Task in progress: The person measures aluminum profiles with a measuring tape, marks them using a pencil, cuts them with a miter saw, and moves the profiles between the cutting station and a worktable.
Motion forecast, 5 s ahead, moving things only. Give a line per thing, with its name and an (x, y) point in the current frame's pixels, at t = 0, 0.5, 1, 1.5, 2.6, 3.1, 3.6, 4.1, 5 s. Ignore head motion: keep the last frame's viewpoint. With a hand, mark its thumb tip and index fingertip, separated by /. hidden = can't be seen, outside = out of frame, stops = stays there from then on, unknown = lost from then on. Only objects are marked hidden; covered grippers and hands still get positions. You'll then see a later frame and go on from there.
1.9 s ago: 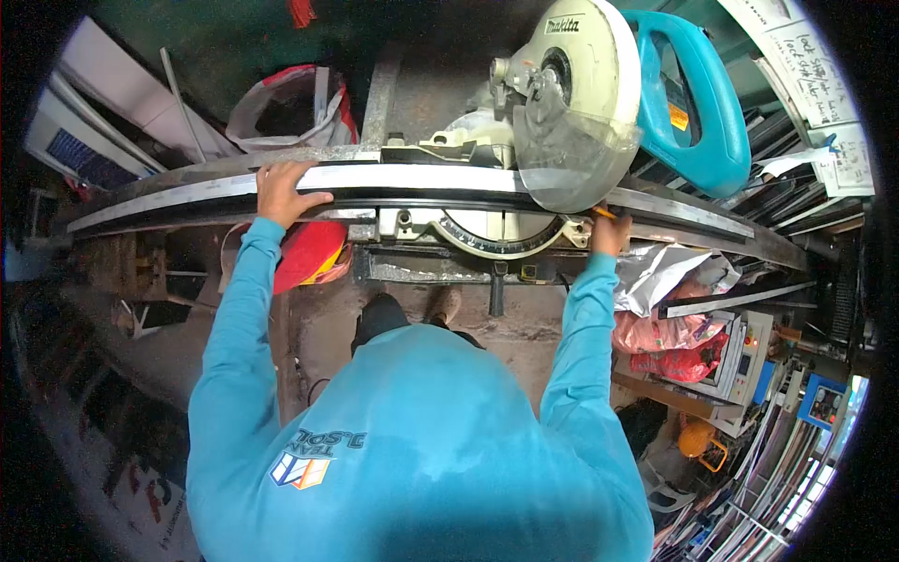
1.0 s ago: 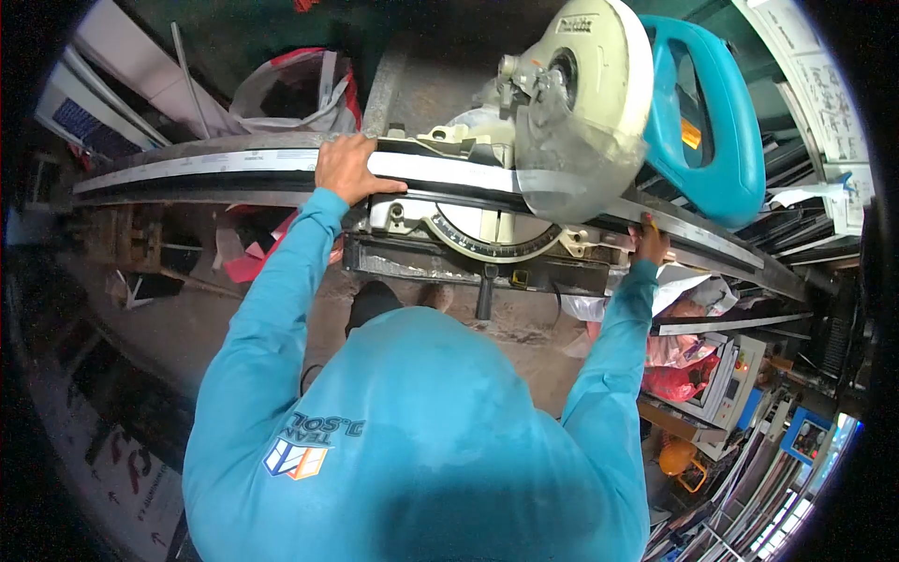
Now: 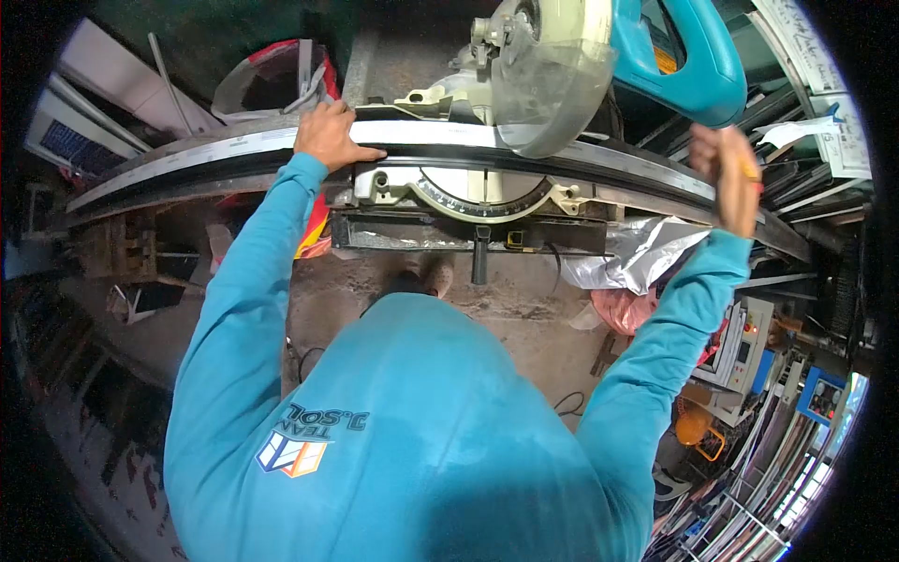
long black aluminum profile with white film: (337, 140) (299, 144) (295, 145) (295, 145) (292, 146) stops
yellow pencil: (750, 171) outside (673, 165) (670, 165) (747, 132) (721, 171) (718, 182) (675, 228) (611, 271)
miter saw head with teal handle: (590, 56) (593, 57) (565, 106) (563, 111) (574, 104) (563, 108) (559, 111) (549, 126) (541, 148)
right hand: (725, 125)/(708, 122) outside/(667, 13) (635, 93)/(633, 109) (634, 92)/(630, 108) (678, 62)/(634, 112) (671, 98)/(624, 127) (674, 104)/(625, 131) (656, 144)/(613, 160) (621, 199)/(591, 198)

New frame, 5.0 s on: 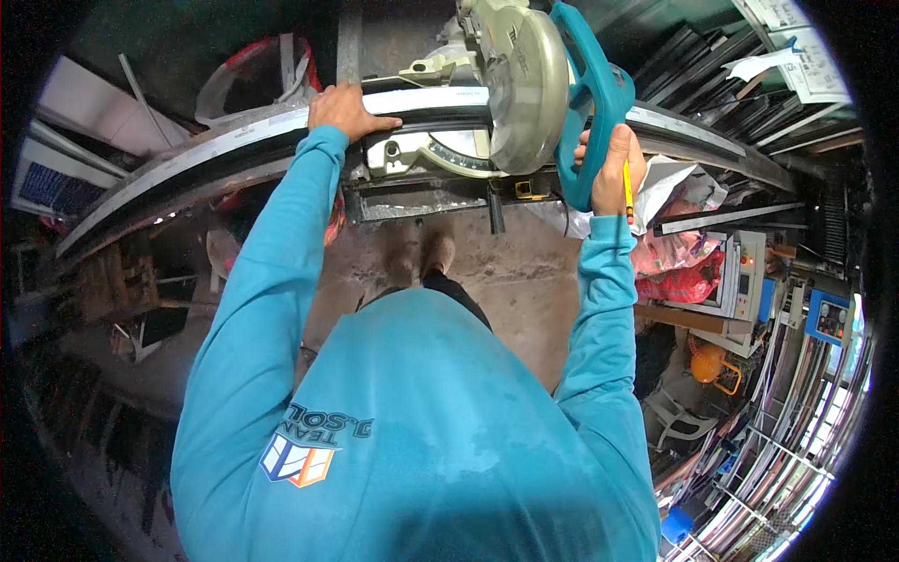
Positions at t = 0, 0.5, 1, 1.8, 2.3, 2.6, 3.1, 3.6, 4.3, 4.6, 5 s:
medium black aluminum profile with white film: (688, 135) (688, 135) (688, 135) (661, 122) (694, 141) stops
yellow pencil: (628, 190) (635, 175) (745, 54) (631, 114) (744, 84) (736, 58) outside (705, 60) (701, 80) (697, 86) (657, 150)
miter saw head with teal handle: (548, 96) (540, 82) (581, 31) (568, 24) (568, 24) (572, 32) (581, 47) (568, 61) (563, 70) (562, 74) (551, 89)
right hand: (626, 127)/(598, 132) (630, 118)/(597, 128) outside/(647, 3) (626, 107)/(625, 121) (734, 55)/(703, 49) unknown

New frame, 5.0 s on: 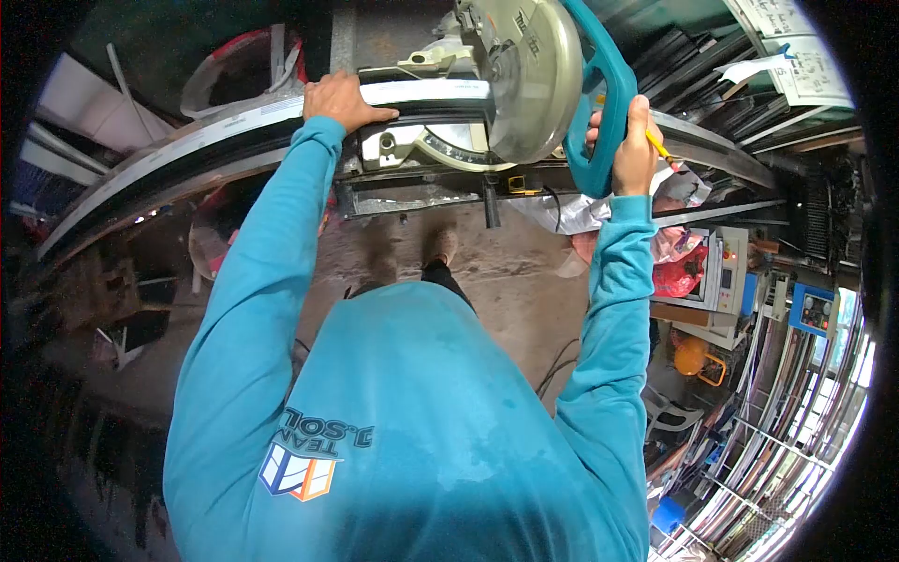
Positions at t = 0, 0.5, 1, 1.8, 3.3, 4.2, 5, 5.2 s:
long black aluminum profile with white film: (295, 115) (293, 115) (292, 116) (240, 160) (204, 209) (333, 327) (590, 424) (646, 390)
yellow pencil: (659, 146) (636, 176) (687, 53) (591, 264) (401, 200) (486, 324) (574, 422) (572, 435)
miter saw head with teal handle: (555, 84) (545, 92) (565, 66) (581, 18) (581, 18) (581, 18) hidden hidden
left hand: (394, 116)/(352, 87) (393, 116)/(351, 89) (395, 117)/(354, 86) (320, 161)/(301, 117) (283, 277)/(275, 270) (394, 237)/(391, 202) (624, 479)/(641, 450) (643, 491)/(663, 468)
right hand: (646, 99)/(607, 109) (628, 125)/(593, 128) (669, 32)/(634, 43) (587, 237)/(575, 234) (405, 197)/(397, 176) (487, 329)/(491, 316) (567, 419)/(591, 419) (568, 431)/(585, 432)

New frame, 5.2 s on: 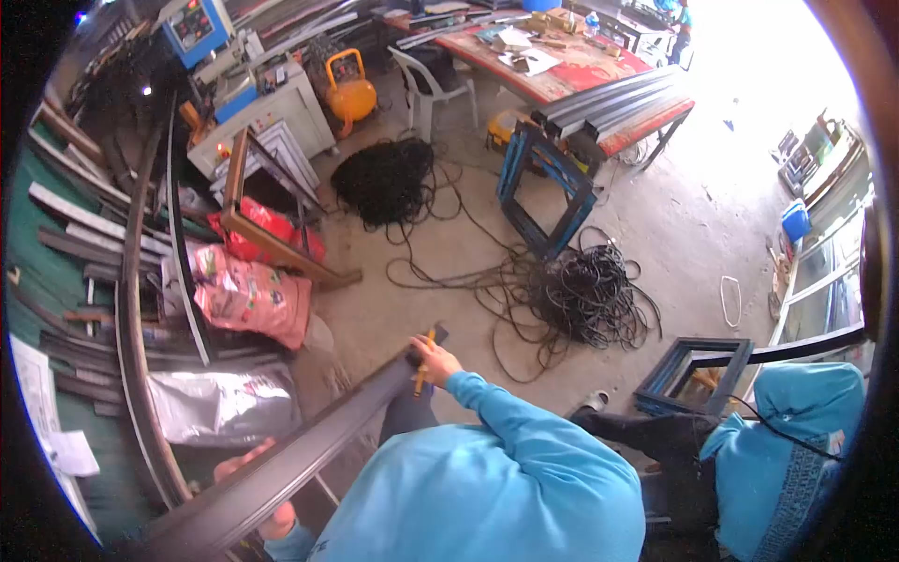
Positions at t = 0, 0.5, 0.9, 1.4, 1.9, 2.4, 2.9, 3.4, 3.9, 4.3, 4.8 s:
long black aluminum profile with white film: (232, 506) (273, 228) (421, 107) (552, 83) (571, 76) (577, 71) stops
yellow pencil: (424, 360) (536, 291) (549, 322) (480, 253) (461, 123) (529, 93) (532, 97) (538, 108) stops
left hand: (283, 506)/(247, 453) (342, 202)/(348, 186) (462, 98)/(468, 96) (554, 71)/(554, 81) (578, 71)/(577, 80) (503, 53)/(504, 60) (438, 33)/(436, 36) (419, 26)/(417, 17) (421, 19)/(415, 21) (425, 23)/(422, 16) (425, 14)/(423, 9)
right hand: (421, 371)/(413, 338) (504, 312)/(523, 283) (533, 326)/(553, 313) (463, 236)/(488, 256) (460, 113)/(475, 130) (525, 86)/(540, 96) (530, 92)/(543, 97) (536, 108)/(542, 108) stops

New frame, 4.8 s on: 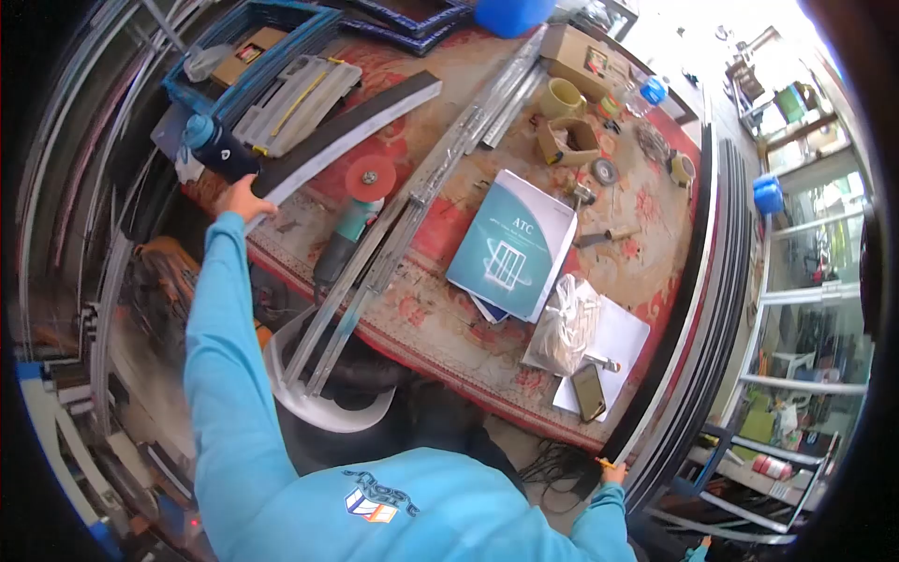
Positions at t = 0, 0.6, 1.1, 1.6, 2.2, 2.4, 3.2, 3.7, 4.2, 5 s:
short black aluminum profile with white film: (341, 138) (457, 130) (687, 381) (685, 404) (695, 397) (692, 391) (687, 384) (675, 364) stops
yellow pencil: (608, 465) (605, 464) (547, 537) hidden hidden hidden hidden (485, 553) outside outside
left hand: (272, 209)/(255, 177) (346, 243)/(352, 215) (632, 445)/(622, 432) (664, 456)/(657, 447) (674, 449)/(658, 430) (671, 447)/(657, 425) (666, 437)/(651, 419) (650, 406)/(643, 393) (655, 528)/(657, 523) outside
right hand: (602, 458)/(614, 464) (602, 457)/(613, 463) (550, 529)/(559, 531) (427, 552)/(428, 549) outside outside outside (489, 555)/(484, 554) outside outside

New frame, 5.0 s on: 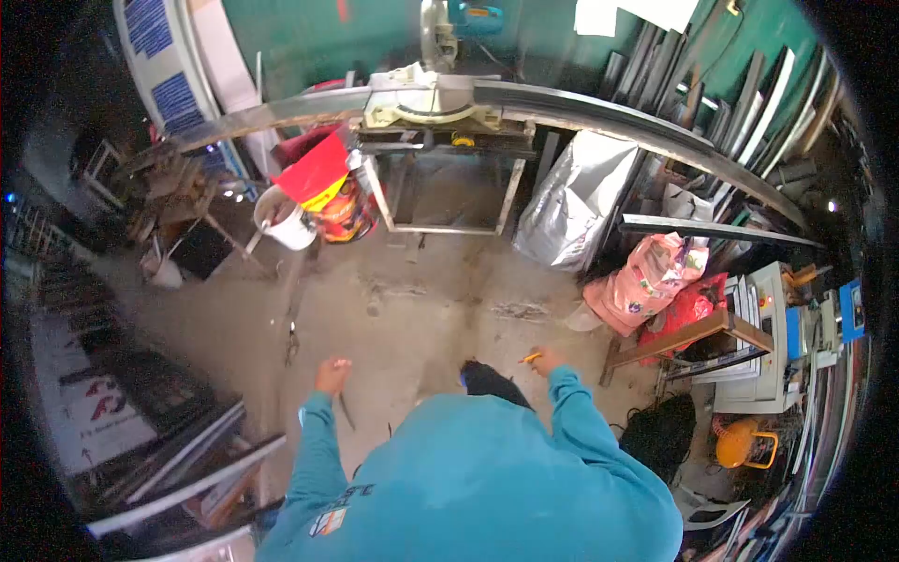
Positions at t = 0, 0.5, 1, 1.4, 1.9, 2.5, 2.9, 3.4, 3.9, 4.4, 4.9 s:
medium black aluminum profile with white film: (597, 107) (597, 107) (590, 105) (566, 103) (415, 99) (376, 81) (388, 85) hidden hidden hidden hidden
yellow pencil: (531, 358) (514, 387) (495, 415) (488, 357) (478, 278) (452, 291) (427, 340) (441, 398) (486, 428) (641, 459) hidden
yellow and black tape measure: (464, 140) (464, 140) (464, 140) (464, 140) (464, 140) (464, 140) (469, 146) (487, 124) (569, 298) (655, 412) (644, 479)
left hand: (351, 365)/(348, 363) (448, 156)/(449, 143) (491, 106)/(495, 84) (468, 112)/(470, 99) (277, 116)/(279, 103) (377, 99)/(382, 90) (462, 149)/(481, 137) (476, 134)/(488, 122) (572, 303)/(584, 299) (657, 408)/(665, 422) (668, 470)/(673, 469)
right hand: (534, 363)/(530, 359) (505, 349)/(511, 352) (481, 406)/(482, 415) (411, 368)/(415, 375) (472, 275)/(472, 279) (447, 288)/(454, 290) (426, 332)/(422, 344) (440, 397)/(431, 400) (488, 428)/(479, 428) (655, 452)/(643, 450) (665, 476)/(653, 473)

